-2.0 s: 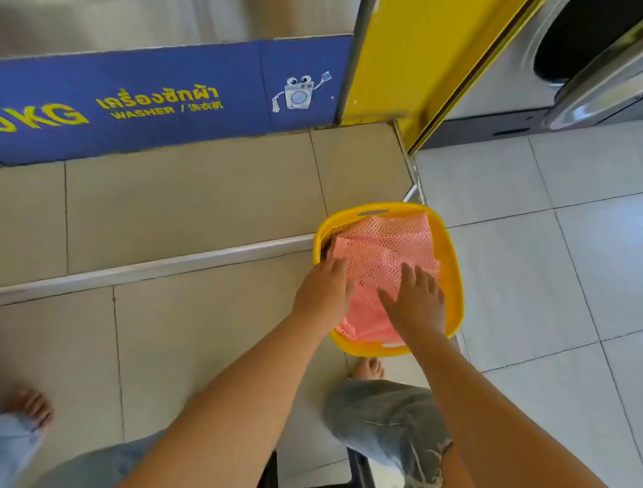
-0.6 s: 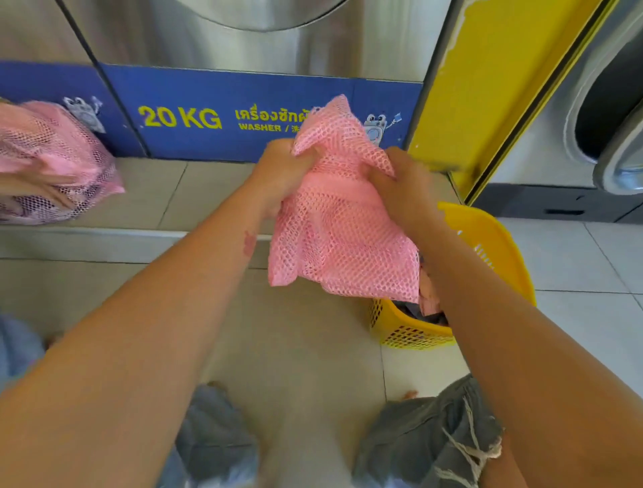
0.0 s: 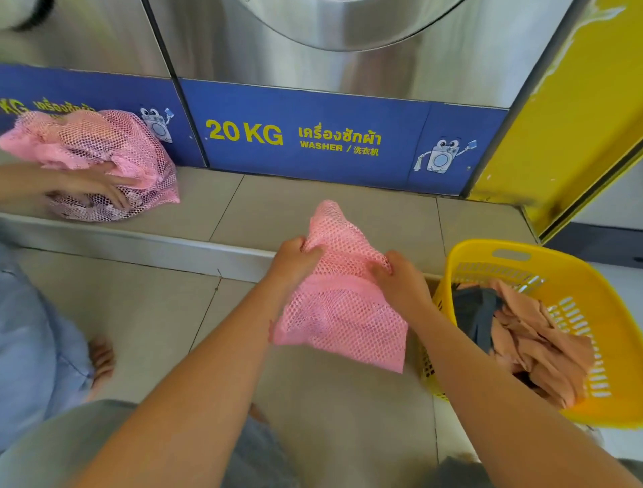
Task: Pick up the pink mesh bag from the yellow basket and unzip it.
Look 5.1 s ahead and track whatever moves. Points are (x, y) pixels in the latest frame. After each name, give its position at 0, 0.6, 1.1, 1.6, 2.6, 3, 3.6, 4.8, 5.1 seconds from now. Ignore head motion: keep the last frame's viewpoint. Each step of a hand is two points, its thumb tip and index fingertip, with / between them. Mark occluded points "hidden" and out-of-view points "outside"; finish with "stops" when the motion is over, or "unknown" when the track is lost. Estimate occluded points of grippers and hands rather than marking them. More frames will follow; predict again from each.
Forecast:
pink mesh laundry bag: (340, 294) (322, 303) (323, 312) (324, 313) (311, 299) (319, 325) (314, 314) (310, 328) (307, 340)
left hand: (324, 246)/(324, 251) (332, 257)/(331, 259) (324, 261)/(329, 267) (329, 265)/(332, 262) (256, 242)/(255, 243) (311, 284)/(297, 254) (276, 271)/(272, 275) (316, 264)/(316, 271) (321, 281)/(330, 281)
right hand: (370, 260)/(376, 267) (321, 293)/(333, 288) (332, 293)/(333, 284) (338, 287)/(339, 290) (380, 275)/(379, 283) (350, 271)/(348, 276) (379, 264)/(377, 270) (348, 273)/(348, 285) (319, 293)/(320, 301)

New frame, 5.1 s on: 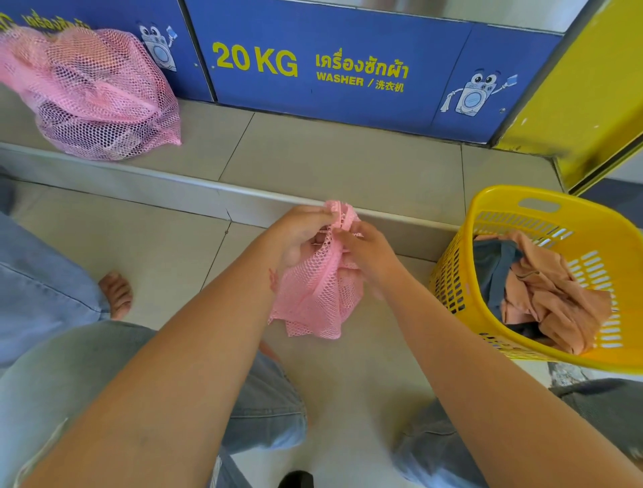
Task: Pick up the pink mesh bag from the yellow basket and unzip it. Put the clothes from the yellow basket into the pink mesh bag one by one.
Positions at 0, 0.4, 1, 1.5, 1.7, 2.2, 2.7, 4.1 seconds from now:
pink mesh laundry bag: (320, 278) (319, 274) (326, 274) (328, 223) (331, 226) (346, 247) (392, 250) (373, 251)
peach garment: (553, 295) (553, 295) (553, 295) (553, 295) (553, 295) (553, 295) (553, 295) (562, 203)
left hand: (336, 220)/(345, 221) (284, 222)/(287, 217) (284, 229)/(284, 240) (282, 121)/(294, 130) (289, 122)/(304, 150) (357, 146)/(342, 167) (426, 157)/(399, 179) (379, 151)/(386, 182)
right hand: (334, 231)/(335, 240) (372, 239)/(370, 238) (406, 228)/(404, 227) (444, 203)/(442, 199) (431, 223)/(430, 217) (440, 211)/(450, 191) (499, 272)/(549, 244) (588, 145)/(590, 126)

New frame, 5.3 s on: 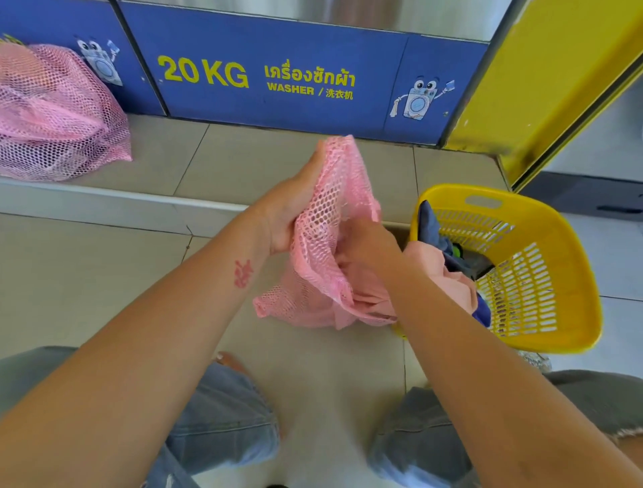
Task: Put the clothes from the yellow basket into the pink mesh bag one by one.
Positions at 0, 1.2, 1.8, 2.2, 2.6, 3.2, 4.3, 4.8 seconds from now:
pink mesh laundry bag: (323, 241) (318, 275) (314, 272) (300, 259) (298, 256) (295, 247) (338, 267) (342, 266)
peach garment: (417, 280) (368, 258) (350, 298) (324, 276) (325, 270) (316, 274) (340, 285) (340, 285)
blue-gray garment: (437, 239) (437, 239) (437, 239) (437, 239) (437, 239) (437, 239) (437, 239) (435, 253)
left hand: (324, 144)/(354, 185) (307, 167)/(326, 196) (305, 169)/(311, 184) (265, 169)/(281, 196) (265, 176)/(288, 201) (261, 167)/(291, 195) (329, 175)/(342, 201) (333, 175)/(342, 198)
right hand: (344, 240)/(341, 232) (347, 228)/(345, 203) (342, 285)/(354, 250) (338, 325)/(355, 273) (346, 272)/(348, 270) (315, 309)/(325, 292) (409, 276)/(432, 217) (436, 253)/(441, 244)

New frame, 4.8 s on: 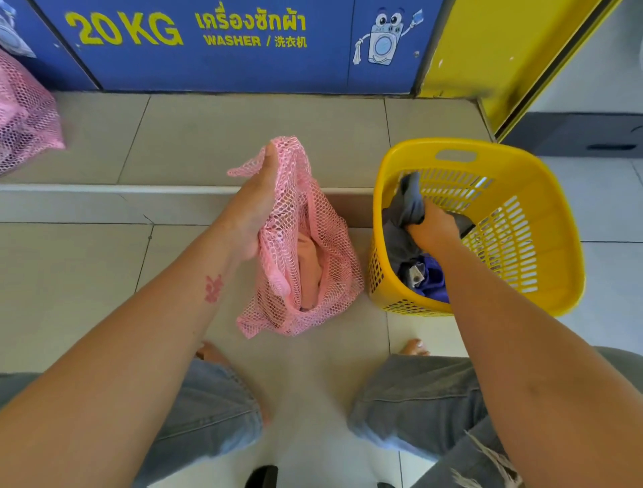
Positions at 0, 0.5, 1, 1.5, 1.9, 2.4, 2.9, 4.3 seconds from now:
pink mesh laundry bag: (301, 247) (281, 258) (258, 250) (270, 255) (271, 255) (259, 260) (265, 258) (246, 245)
blue-gray garment: (404, 221) (421, 143) (354, 223) (339, 241) (337, 241) (300, 257) (336, 259) (280, 255)
left hand: (273, 142)/(295, 168) (222, 144)/(263, 174) (207, 137)/(264, 176) (228, 141)/(265, 166) (230, 140)/(265, 165) (209, 135)/(269, 175) (216, 137)/(243, 160) (168, 130)/(214, 162)
right hand: (411, 219)/(416, 208) (431, 69)/(437, 52) (269, 256)/(268, 245) (349, 201)/(407, 158) (364, 200)/(386, 197) (277, 223)/(272, 206) (357, 226)/(385, 206) (267, 271)/(261, 243)

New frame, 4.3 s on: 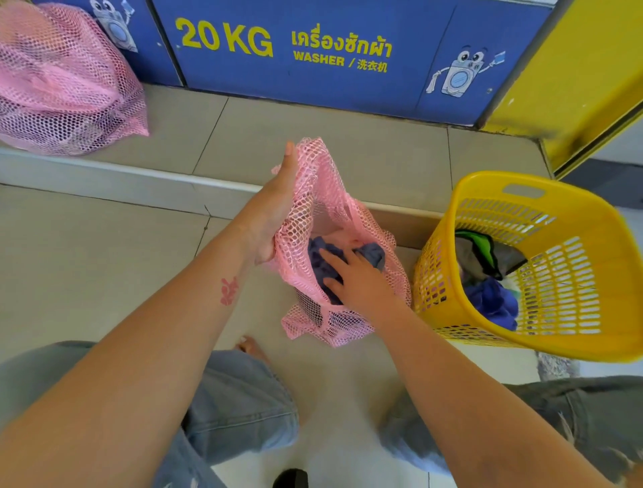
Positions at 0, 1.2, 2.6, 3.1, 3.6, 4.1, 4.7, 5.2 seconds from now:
pink mesh laundry bag: (330, 250) (383, 254) (348, 251) (356, 264) (368, 263) (378, 261) (374, 264) (359, 266)
blue-gray garment: (342, 264) (369, 266) stops
gray cloth with green and black trim: (486, 256) (486, 256) (335, 267) (351, 282) stops
royal blue cloth: (492, 304) (492, 304) (492, 304) (492, 304) (492, 304) (469, 309) (475, 260) (406, 197)
left hand: (294, 136)/(306, 169) (391, 158)/(373, 179) (321, 148)/(339, 182) (329, 143)/(326, 175) unknown
right hand: (327, 277)/(324, 249) (450, 265)/(467, 235) (319, 282)/(320, 272) (397, 229)/(402, 193) (471, 286)/(483, 258) (475, 288)/(475, 274) (492, 250)/(494, 241) (438, 181)/(447, 166)

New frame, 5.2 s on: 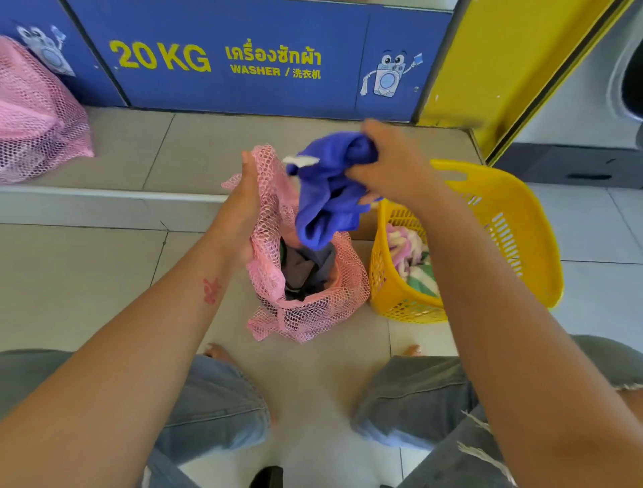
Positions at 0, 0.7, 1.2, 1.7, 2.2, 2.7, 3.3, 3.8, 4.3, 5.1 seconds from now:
pink mesh laundry bag: (299, 257) (279, 250) (284, 245) (299, 254) (315, 251) (316, 245) (307, 254) (282, 257) (277, 247) (279, 244)
royal blue cloth: (330, 187) (289, 257) (294, 252) (311, 260) stops
purple and white striped towel: (404, 249) (404, 249) (404, 249) (404, 249) (404, 249) (392, 233) (422, 190) (280, 238) (288, 232) (295, 238)
left hand: (249, 151)/(291, 177) (230, 156)/(255, 188) (237, 158)/(269, 188) (259, 154)/(279, 189) (299, 158)/(305, 191) (301, 161)/(306, 190) (272, 150)/(295, 187) (231, 153)/(280, 184) (229, 147)/(269, 190) (226, 156)/(264, 189)
right hand: (356, 170)/(360, 156) (266, 279)/(261, 255) (280, 278)/(276, 252) (380, 179)/(390, 160) (386, 274)/(388, 234) (394, 261)/(389, 243) (434, 167)/(433, 156) (287, 208)/(291, 182) (254, 260)/(263, 237) (277, 264)/(266, 251)

